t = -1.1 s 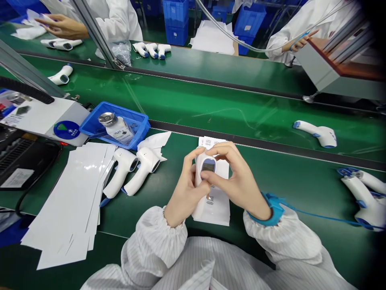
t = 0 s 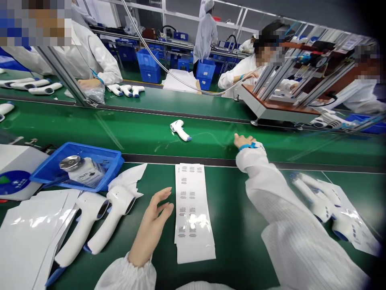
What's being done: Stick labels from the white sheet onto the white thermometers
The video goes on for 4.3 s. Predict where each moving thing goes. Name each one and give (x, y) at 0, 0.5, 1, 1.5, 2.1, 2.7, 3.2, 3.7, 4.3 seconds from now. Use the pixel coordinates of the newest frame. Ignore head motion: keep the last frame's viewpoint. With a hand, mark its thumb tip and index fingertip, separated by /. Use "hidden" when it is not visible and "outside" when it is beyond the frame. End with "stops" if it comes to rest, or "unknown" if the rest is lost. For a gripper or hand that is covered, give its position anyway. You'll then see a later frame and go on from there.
white and blue thermometer: (234, 151) (228, 146) (186, 211) (186, 208) (184, 207) (185, 206) stops
left hand: (172, 200)/(172, 190) (185, 195)/(178, 181) (194, 200)/(180, 179) (195, 199)/(180, 181) (193, 200)/(180, 181) (193, 203)/(182, 181) (194, 202)/(182, 181) (187, 199)/(182, 182) (188, 198)/(183, 181)
right hand: (234, 135)/(237, 137) (222, 157)/(224, 149) (189, 268)/(183, 253) (195, 191)/(192, 192) (202, 218)/(205, 219) (189, 189)/(190, 191) (188, 188)/(188, 189) (188, 187)/(188, 189) (184, 195)/(185, 186)

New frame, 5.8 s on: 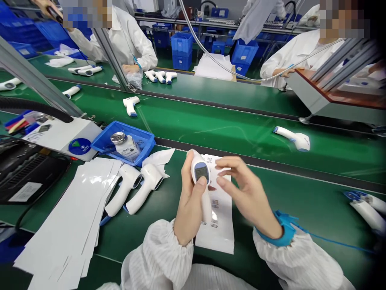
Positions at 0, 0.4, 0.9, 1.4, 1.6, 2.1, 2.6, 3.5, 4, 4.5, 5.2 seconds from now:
white and blue thermometer: (202, 184) (204, 181) (201, 177) (193, 169) (190, 168) (194, 171) (201, 182) (188, 117) stops
white and blue thermometer: (294, 139) (294, 139) (294, 139) (294, 139) (294, 139) (294, 139) (294, 139) (239, 131) (206, 205) (208, 194) (210, 194)
left hand: (202, 176)/(189, 154) (206, 178)/(193, 153) (208, 180)/(198, 154) (201, 182)/(200, 162) (196, 180)/(196, 161) (195, 175)/(196, 159) (211, 198)/(202, 160) (184, 165)/(183, 155) (219, 198)/(203, 173) (218, 189)/(205, 168) (218, 189)/(207, 168)
right hand: (214, 181)/(213, 168) (210, 173)/(215, 178) (210, 171)/(219, 169) (210, 179)/(216, 179) (207, 185)/(213, 174) (208, 186)/(219, 166) (202, 171)/(207, 169) (239, 138)/(243, 129) (222, 201)/(218, 199) (219, 197)/(216, 199) (216, 181)/(217, 183)

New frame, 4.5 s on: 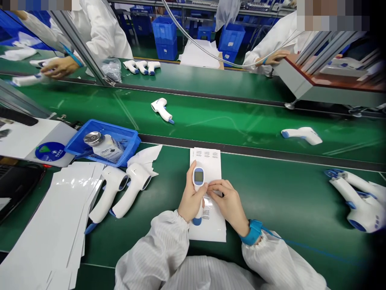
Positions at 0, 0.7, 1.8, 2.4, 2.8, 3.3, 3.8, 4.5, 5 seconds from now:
white and blue thermometer: (198, 188) (199, 187) (198, 187) (198, 187) (195, 182) (189, 170) (195, 187) (190, 182) (179, 138)
left hand: (207, 182)/(194, 162) (207, 182)/(195, 162) (208, 185)/(196, 162) (200, 182)/(194, 163) (196, 173)/(197, 163) (195, 176)/(191, 161) (206, 192)/(197, 161) (215, 198)/(192, 159) (187, 170)/(169, 148)
right hand: (209, 189)/(207, 192) (204, 175)/(205, 177) (203, 170)/(202, 172) (202, 170)/(202, 172) (206, 164)/(204, 167) (201, 179)/(204, 175) (196, 179)/(198, 165) (194, 190)/(197, 159) (181, 152)/(183, 138)

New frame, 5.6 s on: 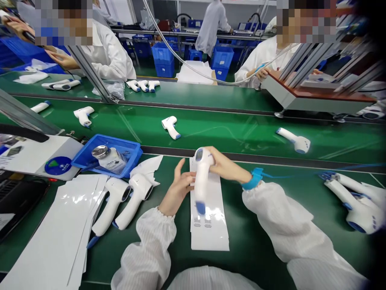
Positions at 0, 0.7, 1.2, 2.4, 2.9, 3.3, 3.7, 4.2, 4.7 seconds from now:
white and blue thermometer: (201, 177) (200, 188) (199, 197) hidden hidden hidden (192, 224) (198, 214) (202, 214)
white and blue thermometer: (296, 140) (296, 140) (296, 140) hidden hidden (299, 193) stops
right hand: (206, 165)/(200, 149) (211, 216)/(207, 219) (212, 236)/(214, 240) unknown

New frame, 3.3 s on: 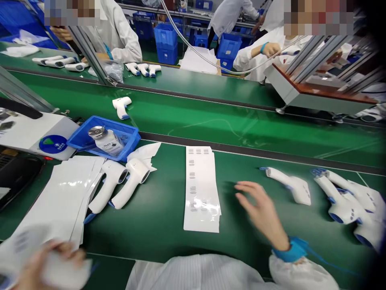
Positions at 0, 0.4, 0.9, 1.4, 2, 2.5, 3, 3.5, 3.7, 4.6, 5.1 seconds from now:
white and blue thermometer: hidden (186, 199) (193, 193) (195, 192) (201, 192) (200, 189) (200, 188) (200, 188) (200, 188) (199, 188) (199, 183)
right hand: (242, 194)/(239, 188) (211, 202)/(206, 200) (205, 202)/(203, 205) (205, 202)/(203, 196) (212, 217)/(211, 223) (204, 183)/(203, 184) (203, 181)/(201, 183) (203, 181)/(201, 183) (202, 181)/(200, 183) (203, 180)/(204, 183) (202, 179)/(205, 178)

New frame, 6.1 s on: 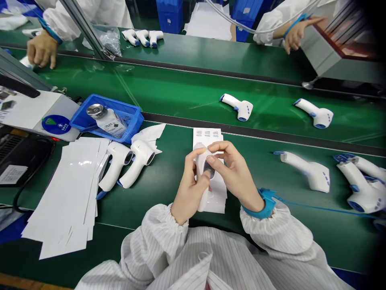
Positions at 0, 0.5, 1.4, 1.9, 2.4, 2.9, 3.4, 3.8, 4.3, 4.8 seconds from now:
white and blue thermometer: (204, 169) (189, 159) (163, 52) stops
white and blue thermometer: (238, 106) (238, 106) (195, 166) (190, 170) (203, 164) (202, 164) (206, 163) (205, 164) (206, 164) hidden
left hand: (209, 172)/(204, 151) (197, 177)/(185, 137) (198, 155)/(199, 144) (201, 159)/(185, 146) (211, 154)/(198, 139) (211, 155)/(199, 139) (216, 156)/(204, 137) (214, 158)/(205, 139) (214, 161)/(206, 139) unknown
right hand: (207, 156)/(209, 152) (192, 176)/(191, 152) (211, 157)/(201, 138) (204, 177)/(206, 155) (220, 140)/(216, 142) (216, 155)/(216, 159) (211, 149)/(211, 151) (210, 145)/(210, 148) stops

